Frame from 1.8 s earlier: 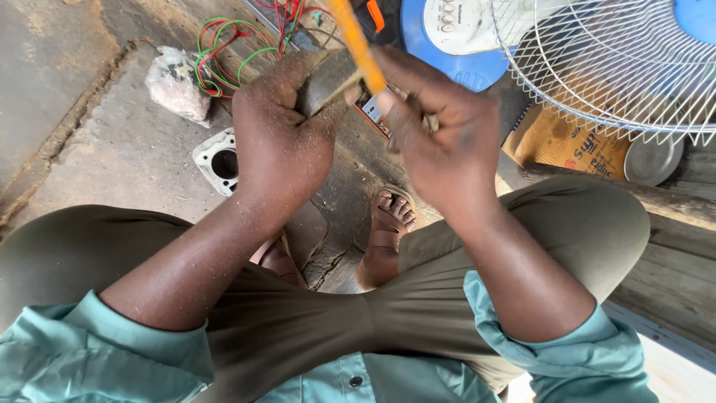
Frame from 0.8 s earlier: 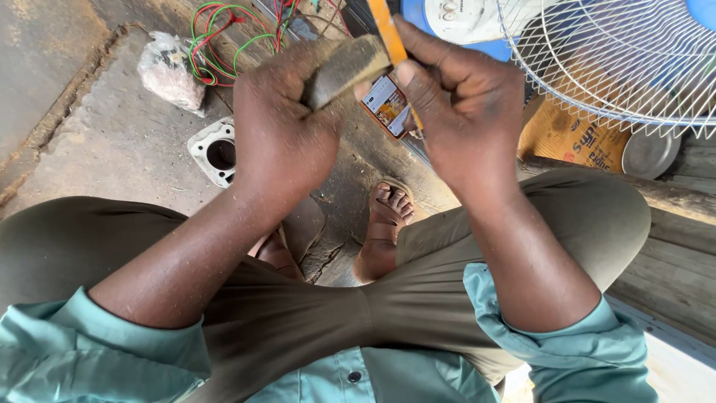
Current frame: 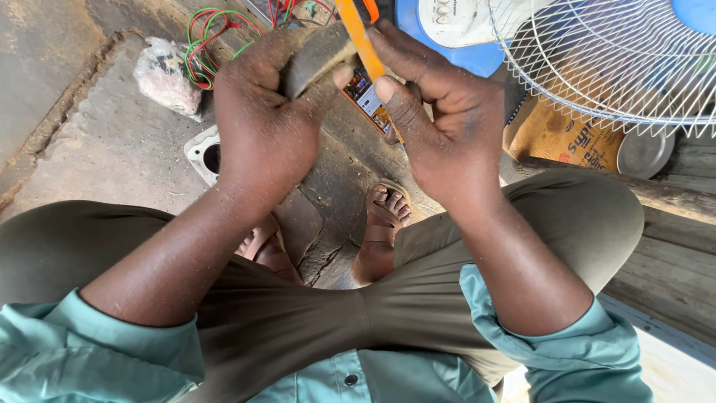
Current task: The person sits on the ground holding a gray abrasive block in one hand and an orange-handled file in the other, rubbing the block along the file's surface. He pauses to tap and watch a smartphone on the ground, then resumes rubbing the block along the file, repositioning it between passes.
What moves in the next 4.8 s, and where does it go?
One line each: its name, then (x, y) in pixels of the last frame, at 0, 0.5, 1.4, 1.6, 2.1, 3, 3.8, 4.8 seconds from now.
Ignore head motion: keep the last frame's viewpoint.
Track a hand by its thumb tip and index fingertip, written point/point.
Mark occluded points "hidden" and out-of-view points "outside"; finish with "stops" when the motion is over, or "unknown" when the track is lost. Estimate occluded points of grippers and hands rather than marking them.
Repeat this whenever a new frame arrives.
gray curved abrasive block: (319, 58) (337, 80) (340, 85) (332, 85) (327, 83) (323, 88) (329, 91) (339, 96)
orange flat file blade: (367, 52) (383, 55) (382, 56) (362, 80) (366, 68) (357, 86) (357, 71) (366, 61)
left hand: (346, 75)/(335, 43) (356, 94)/(344, 50) (357, 100)/(347, 60) (339, 103)/(340, 66) (344, 98)/(342, 62) (344, 103)/(334, 68) (349, 101)/(341, 76) (334, 118)/(343, 65)
right hand: (380, 87)/(379, 43) (392, 77)/(390, 36) (390, 76)/(388, 38) (381, 82)/(378, 44) (374, 92)/(370, 47) (366, 104)/(358, 69) (371, 95)/(364, 55) (378, 88)/(374, 50)

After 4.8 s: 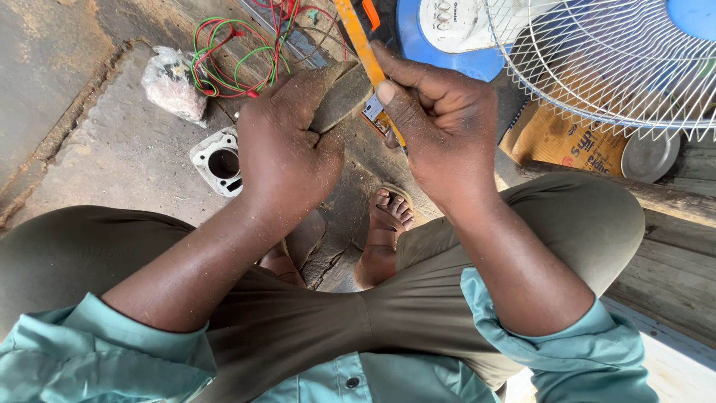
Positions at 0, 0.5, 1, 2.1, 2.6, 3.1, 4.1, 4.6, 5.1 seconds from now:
gray curved abrasive block: (341, 97) (333, 82) (332, 81) (333, 80) (343, 87) (340, 85) (342, 79) (333, 71) (320, 69)
orange flat file blade: (369, 63) (368, 73) (366, 81) (365, 82) (374, 62) (370, 58) (381, 50) (372, 49) (361, 58)
left hand: (336, 119)/(345, 67) (349, 94)/(347, 55) (354, 92)/(343, 60) (354, 90)/(344, 55) (350, 106)/(347, 57) (334, 109)/(343, 51) (354, 93)/(351, 53) (351, 84)/(340, 43) (341, 91)/(337, 59)
right hand: (380, 89)/(377, 52) (383, 96)/(375, 65) (381, 102)/(371, 68) (378, 101)/(374, 60) (386, 88)/(385, 47) (380, 85)/(379, 43) (391, 71)/(389, 30) (384, 79)/(382, 41) (379, 88)/(371, 54)

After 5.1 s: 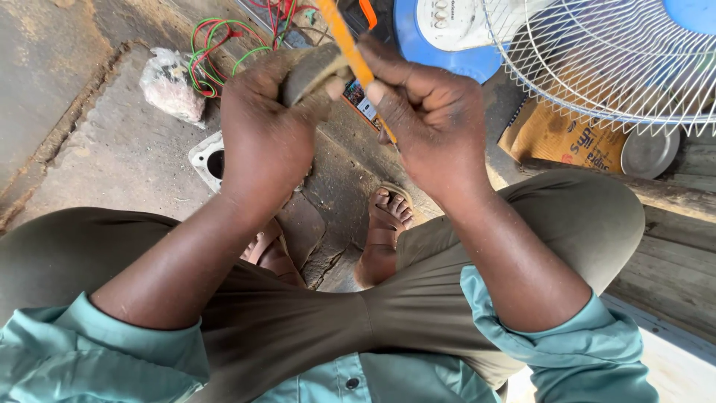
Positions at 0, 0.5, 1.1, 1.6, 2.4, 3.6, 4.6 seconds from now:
gray curved abrasive block: (315, 74) (321, 79) (349, 99) (344, 92) (354, 100) (302, 64) (276, 47)
orange flat file blade: (356, 62) (358, 64) (381, 64) (374, 60) (384, 61) (360, 81) (333, 81)
left hand: (337, 95)/(332, 63) (346, 87)/(338, 49) (331, 128)/(349, 64) (329, 126)/(341, 60) (332, 136)/(352, 64) (321, 68)/(311, 47) (304, 69)/(288, 21)
right hand: (374, 91)/(365, 57) (376, 93)/(365, 65) (387, 80)/(383, 43) (383, 79)/(380, 45) (391, 76)/(387, 43) (398, 126)/(406, 126) (319, 148)/(310, 135)

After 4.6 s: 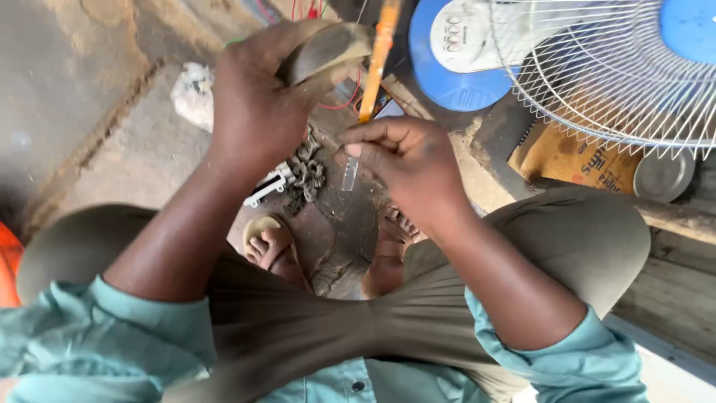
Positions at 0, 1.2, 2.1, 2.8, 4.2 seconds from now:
gray curved abrasive block: (322, 53) (334, 81) (335, 84) (334, 84) (341, 98)
orange flat file blade: (373, 84) (429, 82) (398, 125) (392, 127) (393, 131)
left hand: (348, 73)/(335, 28) (334, 77)/(328, 84) (354, 102)/(347, 62) (352, 100)/(348, 57) (354, 117)/(355, 63)
right hand: (357, 148)/(349, 135) (420, 82)/(396, 76) (382, 102)/(384, 43) (377, 104)/(377, 42) (378, 106)/(378, 49)

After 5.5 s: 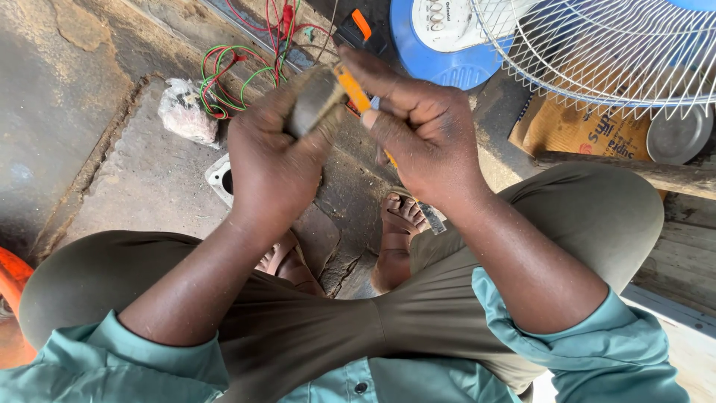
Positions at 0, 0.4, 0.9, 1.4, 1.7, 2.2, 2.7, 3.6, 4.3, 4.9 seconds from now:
gray curved abrasive block: (314, 101) (324, 107) (309, 99) (317, 101) (320, 90) (314, 85) (322, 89) (331, 106) (334, 115) (341, 119)
orange flat file blade: (387, 148) (391, 141) (388, 147) (394, 143) (394, 128) (393, 129) (396, 127) (394, 132) stops
left hand: (339, 112)/(324, 71) (337, 126)/(329, 78) (338, 107)/(326, 71) (341, 112)/(326, 65) (340, 103)/(323, 50) (339, 98)/(322, 61) (343, 100)/(327, 50) (338, 135)/(335, 66) (341, 142)/(334, 75) (347, 146)/(339, 79)
right hand: (367, 118)/(356, 68) (368, 111)/(360, 57) (364, 122)/(347, 78) (374, 110)/(363, 66) (375, 97)/(368, 48) (374, 102)/(364, 57) (376, 96)/(364, 47) (373, 103)/(365, 53) (378, 105)/(366, 52) (379, 103)/(370, 50)

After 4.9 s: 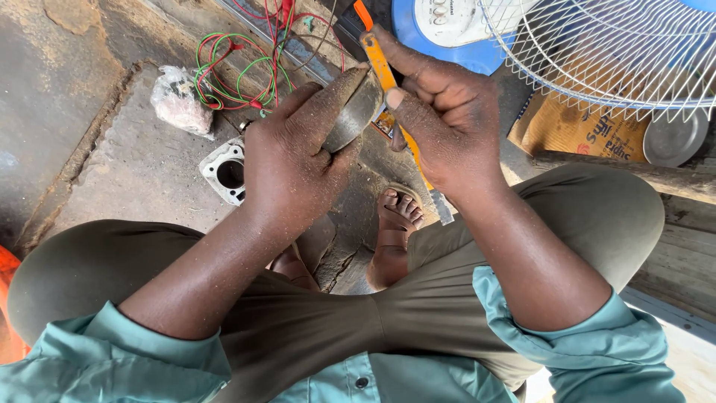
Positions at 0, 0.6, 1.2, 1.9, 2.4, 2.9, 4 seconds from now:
gray curved abrasive block: (354, 112) (334, 97) (325, 96) (315, 91) (328, 97) (334, 100) (333, 84)
orange flat file blade: (406, 129) (400, 136) (396, 139) (394, 142) (402, 140) (400, 130) (406, 128)
left hand: (357, 140)/(356, 70) (353, 111)/(343, 59) (351, 108)/(338, 64) (345, 100)/(336, 65) (354, 107)/(340, 62) (348, 120)/(338, 57) (358, 101)/(343, 44)
right hand: (391, 98)/(385, 44) (378, 105)/(367, 51) (379, 104)/(371, 53) (378, 112)/(362, 67) (379, 112)/(364, 70) (382, 102)/(371, 48) (388, 99)/(379, 49)

